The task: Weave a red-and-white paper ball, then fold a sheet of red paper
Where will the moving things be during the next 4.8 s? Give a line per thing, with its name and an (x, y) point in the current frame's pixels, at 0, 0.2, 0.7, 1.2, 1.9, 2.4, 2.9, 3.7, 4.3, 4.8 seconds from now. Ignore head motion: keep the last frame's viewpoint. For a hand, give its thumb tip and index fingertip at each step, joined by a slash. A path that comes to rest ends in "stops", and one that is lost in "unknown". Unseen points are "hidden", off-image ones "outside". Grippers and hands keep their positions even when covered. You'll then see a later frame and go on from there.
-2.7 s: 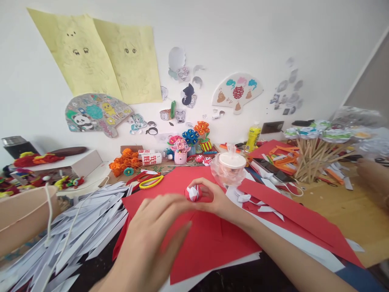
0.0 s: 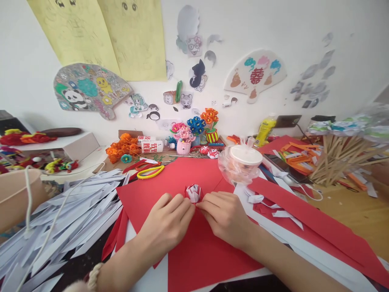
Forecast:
larger red-and-white woven paper ball: (194, 193) (193, 195) (195, 195) (195, 198) (194, 197) (195, 200) (199, 204) (201, 208) (191, 195) (191, 195)
left hand: (188, 210)/(191, 216) (190, 211)/(190, 219) (186, 202)/(191, 209) (193, 205)/(191, 209) (191, 211)/(195, 215) (193, 210)/(193, 214) (193, 198)/(192, 211) (193, 199)/(189, 210) (191, 206)/(186, 193) (188, 205)/(188, 179)
right hand: (203, 206)/(199, 213) (203, 206)/(199, 215) (203, 202)/(198, 208) (198, 204)/(200, 208) (205, 203)/(201, 214) (205, 204)/(204, 215) (190, 221)/(188, 192) (191, 226)/(190, 201) (195, 213)/(197, 172) (196, 208)/(192, 180)

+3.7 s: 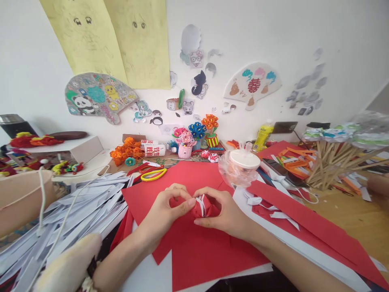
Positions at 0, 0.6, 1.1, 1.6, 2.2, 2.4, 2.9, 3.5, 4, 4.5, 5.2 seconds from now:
larger red-and-white woven paper ball: (203, 207) (194, 195) (194, 194) (195, 193) (200, 202) (200, 196) (196, 194) (202, 183) (214, 176) stops
smaller red-and-white woven paper ball: (205, 154) (205, 154) (205, 154) (205, 154) (205, 154) (205, 154) (205, 154) (205, 154) (205, 154) (204, 153) (192, 182)
left hand: (197, 198)/(192, 208) (194, 205)/(190, 192) (191, 204)/(192, 179) (190, 204)/(190, 178) (196, 212)/(200, 186) (197, 209)/(198, 181) (194, 204)/(195, 181) (188, 190)/(191, 164) (202, 155)/(199, 151) (203, 155)/(199, 151) (183, 188)/(184, 183)
right hand: (194, 224)/(193, 201) (197, 211)/(199, 174) (198, 207)/(195, 180) (203, 205)/(195, 180) (203, 208)/(200, 187) (204, 205)/(200, 185) (200, 209)/(195, 180) (202, 198)/(202, 176) (224, 181)/(208, 159) (219, 181)/(208, 167) (214, 186)/(213, 166)

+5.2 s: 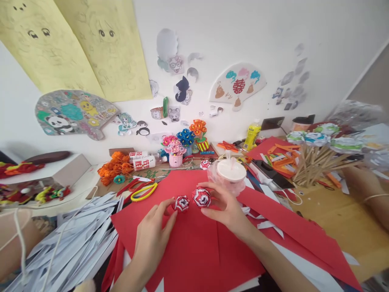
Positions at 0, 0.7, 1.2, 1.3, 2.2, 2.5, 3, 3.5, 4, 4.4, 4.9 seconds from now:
larger red-and-white woven paper ball: (202, 198) (195, 210) (195, 217) (195, 218) (189, 222) (190, 222) (191, 223) (191, 217) (188, 218) (186, 219) (187, 214)
smaller red-and-white woven paper ball: (182, 204) (178, 211) stops
left hand: (173, 212)/(175, 204) (164, 221)/(171, 214) (178, 232)/(184, 228) (178, 233)/(185, 226) (173, 231)/(182, 232) (174, 232)/(181, 233) (178, 231)/(182, 233) (181, 234)/(187, 231) (178, 231)/(182, 228) (175, 228)/(178, 232) (176, 234)/(182, 226)
right hand: (202, 210)/(201, 187) (198, 224)/(193, 200) (201, 225)/(187, 206) (202, 226)/(187, 208) (195, 218)/(181, 225) (195, 217)/(182, 224) (195, 218)/(183, 227) (195, 214)/(184, 221) (192, 222)/(179, 211) (192, 225)/(181, 207) (191, 222)/(181, 204)

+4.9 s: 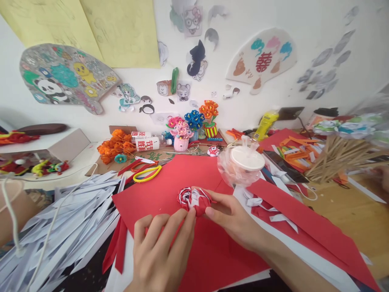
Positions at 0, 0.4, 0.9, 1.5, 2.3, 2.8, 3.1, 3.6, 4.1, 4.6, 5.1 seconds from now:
larger red-and-white woven paper ball: (198, 201) (200, 203) (198, 206) (198, 206) (197, 205) (197, 208) (198, 207) (198, 211) (200, 206) stops
left hand: (185, 221)/(192, 213) (187, 222)/(196, 219) (188, 214)/(188, 217) (191, 216)/(189, 219) (188, 217)/(193, 218) (195, 214)/(194, 221) (194, 214)/(190, 227) (190, 216)/(186, 229) (189, 216)/(188, 218) (191, 215)/(187, 221) (188, 216)/(190, 219)
right hand: (204, 210)/(191, 189) (207, 214)/(195, 187) (201, 224)/(190, 192) (201, 225)/(191, 190) (198, 222)/(190, 192) (200, 229)/(192, 193) (200, 230)/(191, 194) (211, 215)/(191, 200) (205, 223)/(196, 193) (204, 228)/(195, 195) (201, 223)/(196, 193)

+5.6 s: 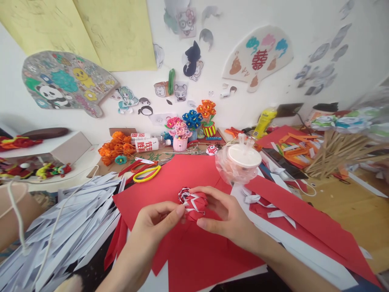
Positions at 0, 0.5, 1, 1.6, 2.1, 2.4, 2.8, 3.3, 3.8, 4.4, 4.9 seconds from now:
left hand: (186, 206)/(188, 220) (189, 214)/(188, 219) (189, 213)/(186, 222) (187, 212)/(185, 218) (190, 212)/(186, 222) (185, 215)/(187, 221) (192, 212)/(190, 218) (192, 212)/(188, 224) (185, 209)/(185, 220) (189, 211)/(186, 217) (187, 216)/(188, 222)
right hand: (198, 226)/(192, 193) (198, 226)/(192, 193) (197, 226)/(192, 194) (198, 222)/(191, 194) (197, 227)/(189, 198) (198, 219)/(190, 199) (198, 222)/(190, 200) (196, 223)/(190, 203) (203, 211)/(191, 194) (200, 224)/(188, 192) (197, 224)/(188, 194)

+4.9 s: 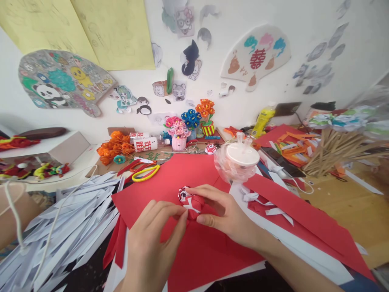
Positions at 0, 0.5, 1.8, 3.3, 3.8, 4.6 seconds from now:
left hand: (185, 214)/(186, 220) (188, 208)/(189, 217) (181, 214)/(182, 216) (188, 214)/(187, 224) (191, 219)/(189, 223) (190, 219)/(186, 230)
right hand: (195, 222)/(186, 193) (198, 223)/(188, 193) (201, 214)/(186, 188) (200, 222)/(186, 191) stops

